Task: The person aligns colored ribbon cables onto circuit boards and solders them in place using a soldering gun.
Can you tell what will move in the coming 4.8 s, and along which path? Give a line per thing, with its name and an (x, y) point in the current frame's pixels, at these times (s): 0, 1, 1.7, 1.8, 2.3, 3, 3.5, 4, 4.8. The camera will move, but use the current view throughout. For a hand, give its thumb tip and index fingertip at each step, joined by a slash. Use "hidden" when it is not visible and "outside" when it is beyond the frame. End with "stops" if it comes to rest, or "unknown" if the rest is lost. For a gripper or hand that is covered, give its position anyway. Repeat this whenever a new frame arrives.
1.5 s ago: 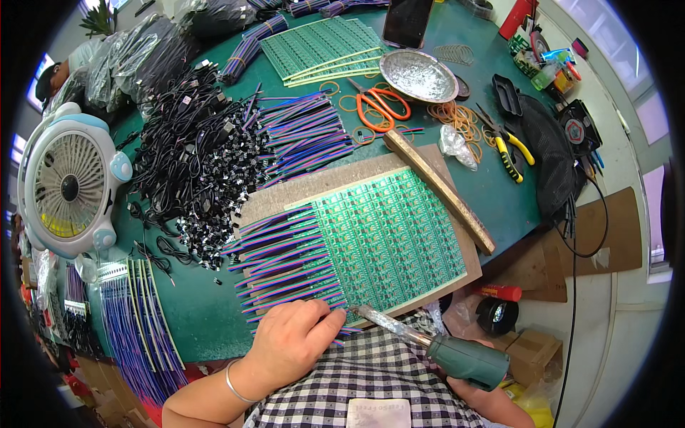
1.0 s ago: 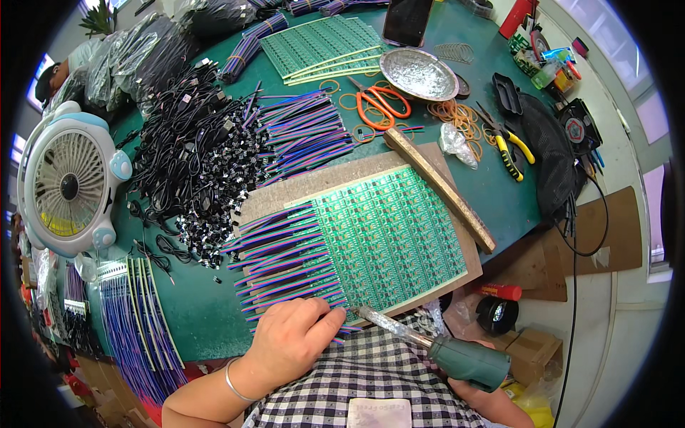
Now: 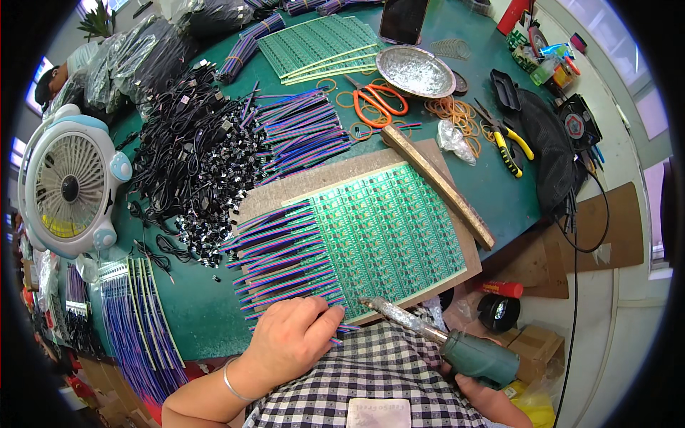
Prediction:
green soldering gun: (471, 354) (471, 357) (462, 359) (461, 359) (461, 359) (464, 360) (461, 360) (461, 361) (485, 352)
right hand: (450, 377)/(452, 346) (446, 381)/(446, 361) (443, 379)/(442, 361) (442, 378)/(441, 362) (443, 379)/(443, 362) (444, 381)/(443, 361) (441, 379)/(442, 363) (442, 381)/(441, 364) (463, 375)/(449, 348)

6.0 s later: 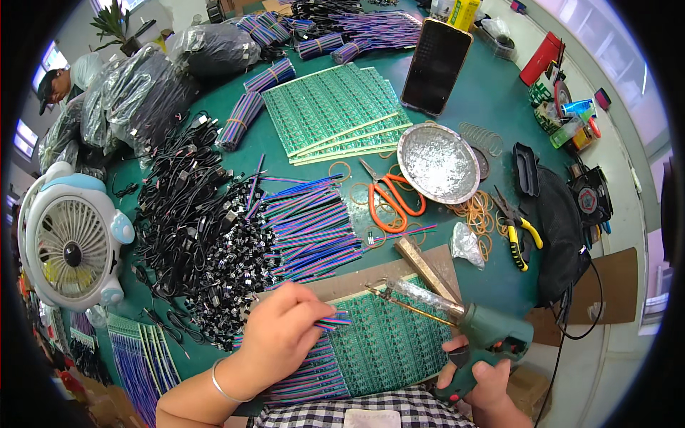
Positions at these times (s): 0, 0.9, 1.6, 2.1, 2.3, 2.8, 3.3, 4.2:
green soldering gun: (484, 330) (449, 364) (451, 366) (453, 367) (448, 368) (455, 367) (459, 365) (468, 359)
left hand: (320, 325)/(328, 310) (326, 328)/(336, 315) (325, 331)/(336, 314) (327, 328)/(338, 313) (326, 328)/(337, 314) (326, 328)/(336, 314) (328, 328)/(335, 316) (328, 334)/(333, 324)
right hand: (482, 361)/(472, 326) (433, 381)/(436, 374) (432, 383)/(434, 377) (432, 387)/(434, 377) (429, 387)/(431, 375) (427, 386)/(431, 377) (432, 386)/(435, 376) (454, 385)/(458, 350)

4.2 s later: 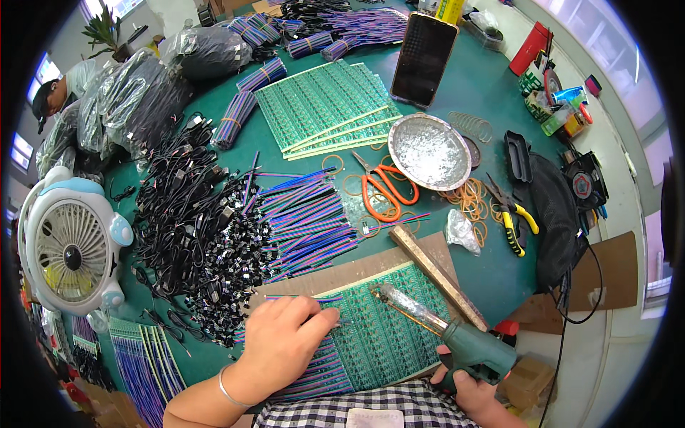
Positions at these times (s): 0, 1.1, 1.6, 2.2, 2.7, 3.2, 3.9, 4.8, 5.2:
green soldering gun: (470, 346) (445, 360) (449, 363) (452, 367) (451, 367) (447, 368) (471, 339) (453, 369) (451, 368)
small bunch of colored ribbon cables: (319, 319) (323, 310) (324, 309) (323, 311) (324, 311) (325, 311) (238, 312) (324, 319) (324, 319)
left hand: (328, 324)/(333, 313) (328, 324)/(336, 312) (328, 324)/(337, 311) (327, 324)/(337, 312) (328, 324)/(337, 312) (328, 324)/(337, 311) (252, 310)/(247, 303) (333, 335)/(341, 320) (332, 333)/(341, 320)
right hand: (457, 373)/(459, 338) (425, 382)/(430, 357) (432, 391)/(440, 355) (437, 395)/(443, 361) (440, 392)/(444, 356) (447, 389)/(448, 356) (456, 365)/(454, 331) (435, 385)/(430, 382) (433, 385)/(435, 371)

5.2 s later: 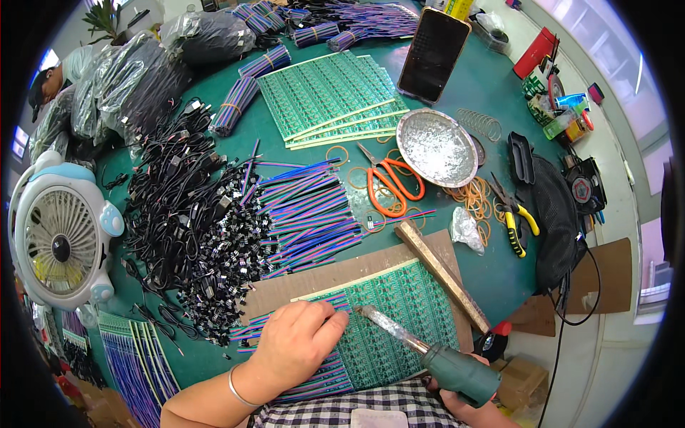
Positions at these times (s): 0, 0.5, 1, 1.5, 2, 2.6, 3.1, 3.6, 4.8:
green soldering gun: (453, 368) (457, 367) (452, 369) (454, 369) (455, 371) (454, 373) (450, 375) (473, 361) (495, 321)
small bunch of colored ribbon cables: (324, 317) (324, 317) (324, 316) (324, 316) (325, 318) (326, 318) (326, 319) (325, 318) (309, 313)
left hand: (333, 332)/(343, 318) (333, 333)/(342, 319) (332, 330)/(342, 316) (333, 330)/(342, 316) (333, 331)/(342, 318) (333, 330)/(343, 318) (333, 329)/(344, 319) (333, 329)/(342, 317) (317, 185)/(316, 178)
right hand: (435, 386)/(436, 371) (432, 389)/(434, 376) (428, 389)/(434, 374) (429, 393)/(439, 368) (434, 395)/(441, 376) (429, 392)/(433, 375) (433, 392)/(435, 379) (456, 382)/(448, 355) (488, 344)/(478, 315)

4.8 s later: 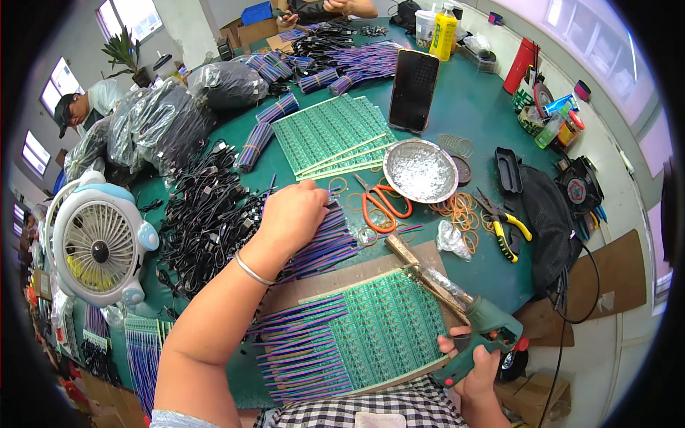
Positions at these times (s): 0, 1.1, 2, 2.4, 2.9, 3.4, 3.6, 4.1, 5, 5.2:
green soldering gun: (487, 323) (488, 327) (420, 319) (448, 303) (465, 323) (481, 354) (475, 365) (450, 376) stops
small bunch of colored ribbon cables: (303, 205) (360, 316) (375, 364) (383, 346) (355, 357) (330, 343) (327, 342) (332, 337) stops
left hand: (321, 211)/(320, 205) (359, 312)/(371, 311) (376, 370)/(376, 360) (373, 354)/(391, 337) (361, 354)/(373, 348) (328, 347)/(341, 334) (327, 347)/(336, 335) (335, 339)/(343, 325) (337, 339)/(344, 326) unknown
right hand: (480, 345)/(472, 319) (485, 347)/(474, 320) (386, 362)/(390, 347) (401, 340)/(404, 331) (427, 356)/(421, 347) (443, 381)/(437, 361) (453, 391)/(452, 362) (428, 395)/(430, 368) stops

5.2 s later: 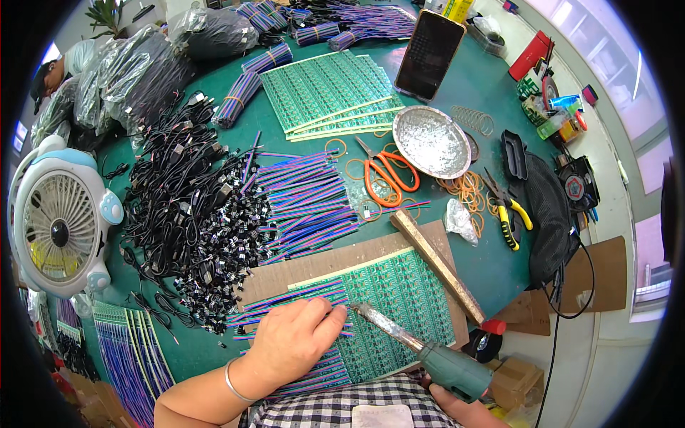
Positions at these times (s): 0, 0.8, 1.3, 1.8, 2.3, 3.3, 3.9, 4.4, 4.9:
green soldering gun: (447, 366) (456, 368) (447, 367) (468, 358) (454, 369) (447, 372) stops
small bunch of colored ribbon cables: (332, 326) (331, 327) (330, 328) (329, 342) stops
right hand: (427, 387)/(430, 353) (435, 388)/(436, 356) (444, 392)/(442, 364) (447, 380)/(445, 349) (435, 391)/(437, 361) (424, 392)/(431, 357) (422, 395)/(425, 360) unknown

